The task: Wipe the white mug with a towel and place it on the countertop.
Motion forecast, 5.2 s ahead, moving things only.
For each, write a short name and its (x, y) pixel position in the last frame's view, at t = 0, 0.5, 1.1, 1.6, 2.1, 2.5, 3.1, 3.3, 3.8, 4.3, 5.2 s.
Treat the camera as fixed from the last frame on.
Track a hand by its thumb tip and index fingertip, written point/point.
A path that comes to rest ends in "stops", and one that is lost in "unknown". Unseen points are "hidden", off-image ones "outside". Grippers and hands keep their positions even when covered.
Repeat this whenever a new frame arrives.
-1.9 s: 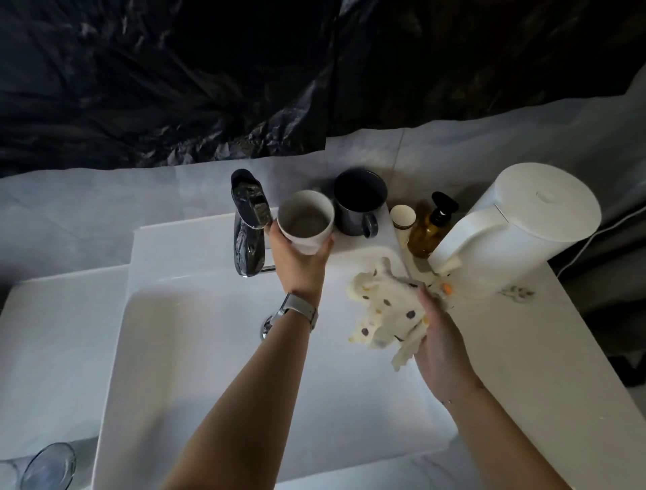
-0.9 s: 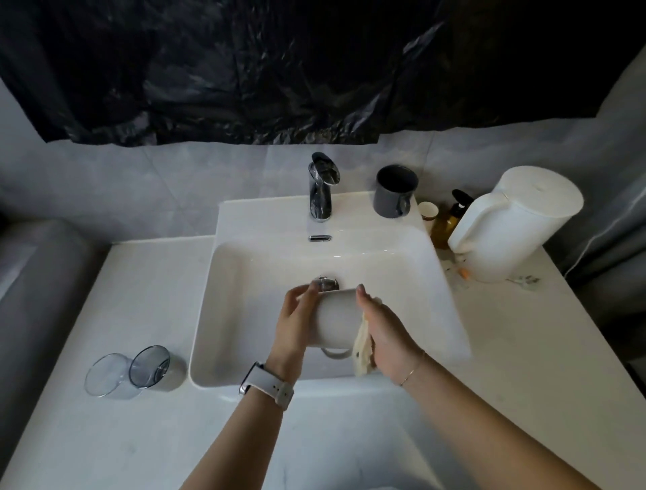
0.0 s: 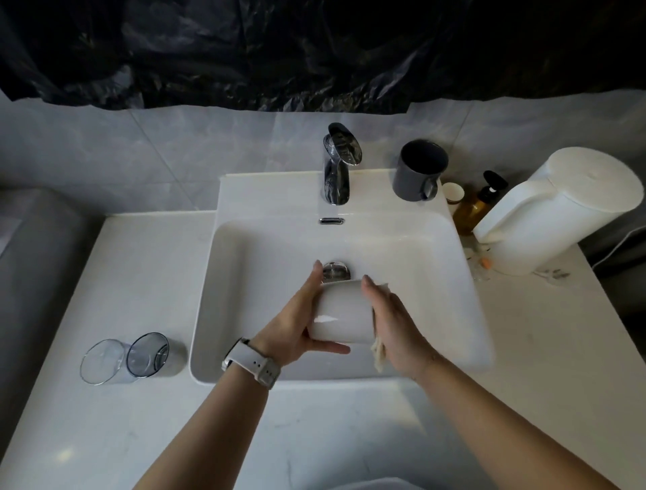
white mug: (343, 312) (340, 298) (323, 321) (321, 318) (324, 305) (332, 306) (339, 319) (339, 304) (333, 297) (321, 295) (321, 302)
cream polka-dot towel: (380, 338) (359, 331) (357, 320) (344, 321) (347, 312) (360, 316) (366, 306) (352, 317) (351, 304) (349, 298) (392, 284)
left hand: (323, 264)/(349, 284) (317, 275)/(328, 271) (304, 300)/(315, 307) (315, 300)/(318, 293) (297, 280)/(319, 288) (309, 288)/(321, 285) (343, 316)/(341, 291) (319, 293)/(338, 299) (309, 285)/(341, 298) (298, 284)/(331, 293) (314, 294)/(343, 298)
right hand: (358, 271)/(344, 298) (361, 259)/(350, 276) (368, 326)/(352, 312) (336, 307)/(326, 311) (333, 330)/(339, 338) (338, 340)/(331, 339) (351, 275)/(337, 284) (332, 312)/(342, 338) (328, 301)/(339, 333) (320, 308)/(337, 334) (431, 256)/(400, 256)

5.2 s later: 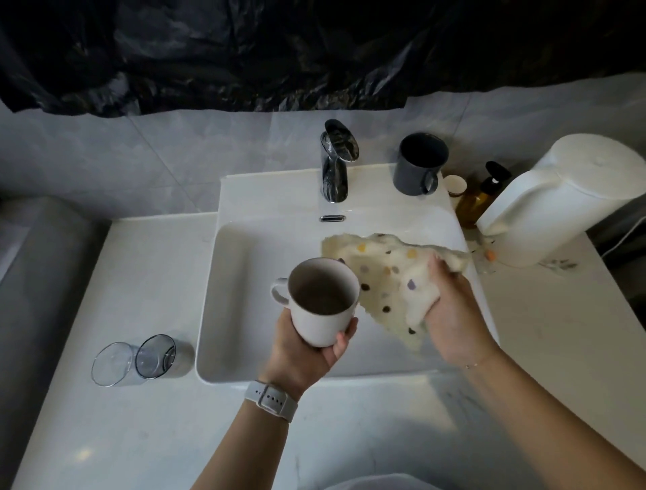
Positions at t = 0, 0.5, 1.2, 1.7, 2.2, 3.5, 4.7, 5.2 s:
white mug: (322, 301) (341, 302) (359, 294) (360, 298) (336, 276) (362, 317) (337, 301) (328, 322)
cream polka-dot towel: (392, 281) (364, 264) (377, 255) (388, 247) (387, 253) (376, 266) (369, 261) (347, 290)
left hand: (315, 293)/(345, 296) (329, 287)/(357, 301) (312, 288)/(322, 275) (318, 260)/(327, 280) (299, 268)/(318, 279) (341, 302)/(342, 314) (307, 286)/(325, 293) (309, 312)/(326, 313)
right hand: (430, 252)/(399, 253) (379, 258)/(345, 260) (386, 254)/(369, 248) (397, 240)/(374, 242) (367, 242)/(350, 261) (357, 269)/(356, 289) (364, 291)/(365, 306) (344, 309)/(341, 322)

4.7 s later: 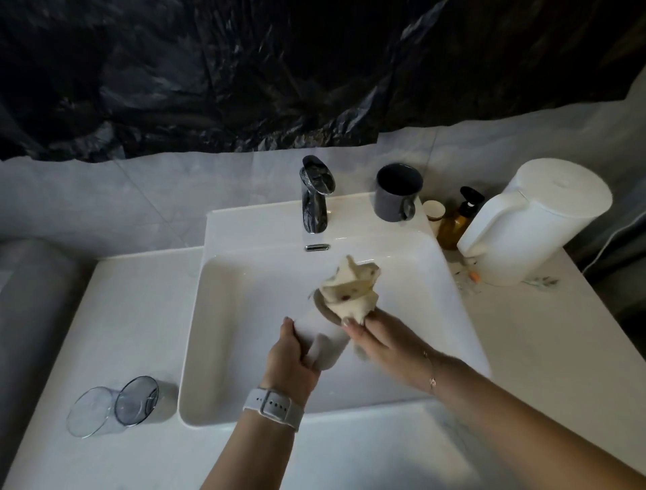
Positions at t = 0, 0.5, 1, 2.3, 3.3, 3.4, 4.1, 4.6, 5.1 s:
white mug: (323, 331) (314, 354) (332, 331) (339, 331) (334, 338) (332, 330) (343, 326) (328, 302) (359, 341)
cream polka-dot towel: (349, 290) (329, 320) (355, 294) (347, 284) (335, 390) (341, 381) (374, 289) (371, 298) (368, 299)
left hand: (292, 318)/(311, 324) (295, 344)/(312, 344) (303, 318)/(332, 315) (313, 326)/(323, 324) (316, 283)/(299, 323) (310, 275)/(307, 301) (320, 314)/(315, 357) (336, 316)/(330, 350) (332, 309)/(333, 327)
right hand: (346, 320)/(348, 336) (327, 340)/(325, 353) (352, 295)/(338, 295) (360, 275)/(341, 284) (317, 334)/(319, 333) (318, 325)/(316, 323) (368, 302)/(356, 313) (347, 273)/(337, 307) (393, 279)/(389, 325)

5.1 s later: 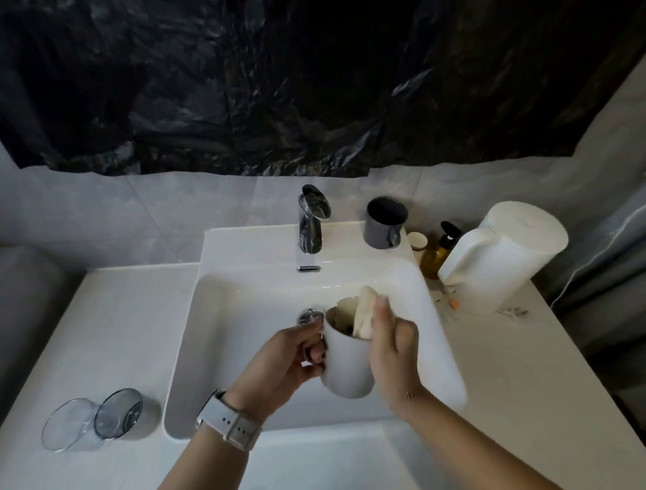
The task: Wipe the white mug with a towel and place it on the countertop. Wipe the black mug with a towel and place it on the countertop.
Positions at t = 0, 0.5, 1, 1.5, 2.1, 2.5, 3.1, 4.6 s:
white mug: (348, 352) (311, 327) (326, 334) (328, 335) (268, 335) (104, 335) (114, 344) (108, 362)
cream polka-dot towel: (358, 311) (376, 292) (351, 314) (344, 362) (333, 319) (221, 347) (185, 351) (370, 345)
left hand: (324, 322)/(325, 337) (285, 325)/(280, 360) (302, 333)/(297, 371) (307, 330)/(293, 370) (234, 336)/(234, 369) (70, 360)/(77, 382) (86, 353)/(83, 371) (292, 335)/(301, 331)
right hand: (381, 293)/(376, 337) (404, 267)/(371, 264) (336, 312)/(357, 310) (325, 329)/(321, 329) (328, 288)/(342, 317) (215, 325)/(214, 337) (184, 337)/(179, 339) (367, 313)/(366, 322)

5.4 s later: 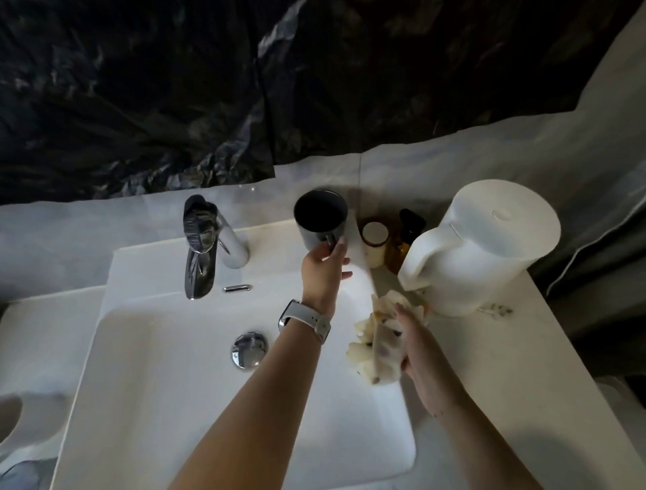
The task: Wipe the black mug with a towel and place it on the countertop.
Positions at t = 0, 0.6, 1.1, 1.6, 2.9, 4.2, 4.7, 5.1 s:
black mug: (322, 219) (254, 319) (174, 346) (167, 415) (198, 421) (201, 389) (206, 380) (210, 374)
cream polka-dot towel: (382, 338) (350, 373) (319, 403) (200, 399) (209, 441) (208, 453) (192, 430) (250, 430)
left hand: (340, 240)/(344, 244) (240, 348)/(246, 355) (154, 403)/(157, 405) (150, 428)/(150, 453) (180, 382)/(200, 399) (205, 408)/(219, 441) (182, 388)/(221, 399) (176, 378)/(213, 368)
right hand: (392, 307)/(387, 318) (365, 336)/(351, 333) (325, 369)/(317, 370) (200, 441)/(200, 421) outside/(146, 443) outside/(190, 446) (185, 464)/(185, 420) (281, 440)/(232, 415)

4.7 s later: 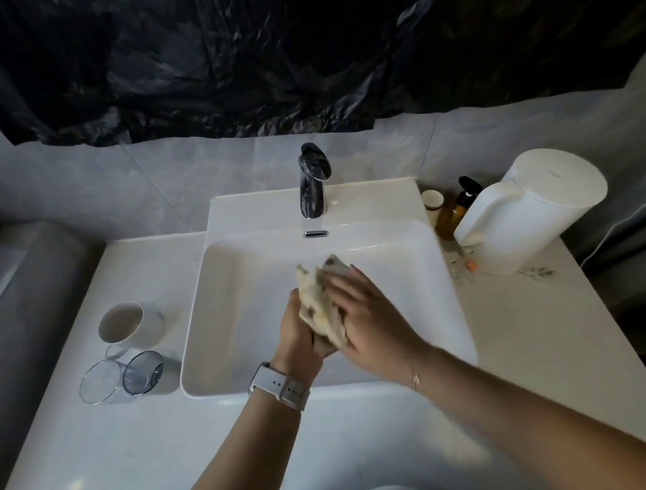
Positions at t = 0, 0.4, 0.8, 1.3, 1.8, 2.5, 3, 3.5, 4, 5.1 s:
black mug: (325, 274) (321, 276) (344, 280) (347, 283) (339, 282) (297, 288) (303, 305) (317, 303) (324, 299) (339, 305)
cream polka-dot towel: (321, 303) (363, 309) (379, 294) (358, 327) (374, 298) (343, 212) (311, 279) (323, 350) (341, 257) (333, 298)
left hand: (305, 280)/(334, 291) (301, 272)/(325, 270) (318, 261)/(332, 267) (319, 252)/(342, 262) (364, 326)/(333, 264) (323, 325)/(282, 273) (330, 344)/(288, 270) (317, 307)/(310, 274) (304, 266)/(314, 267) (321, 302)/(345, 304)
right hand: (321, 321)/(312, 300) (383, 321)/(353, 293) (380, 276)/(344, 271) (379, 260)/(343, 262) (369, 252)/(346, 254) (323, 205)/(319, 186) (324, 293)/(321, 286) (334, 314)/(323, 311) (321, 310)/(311, 310) (361, 287)/(344, 268)

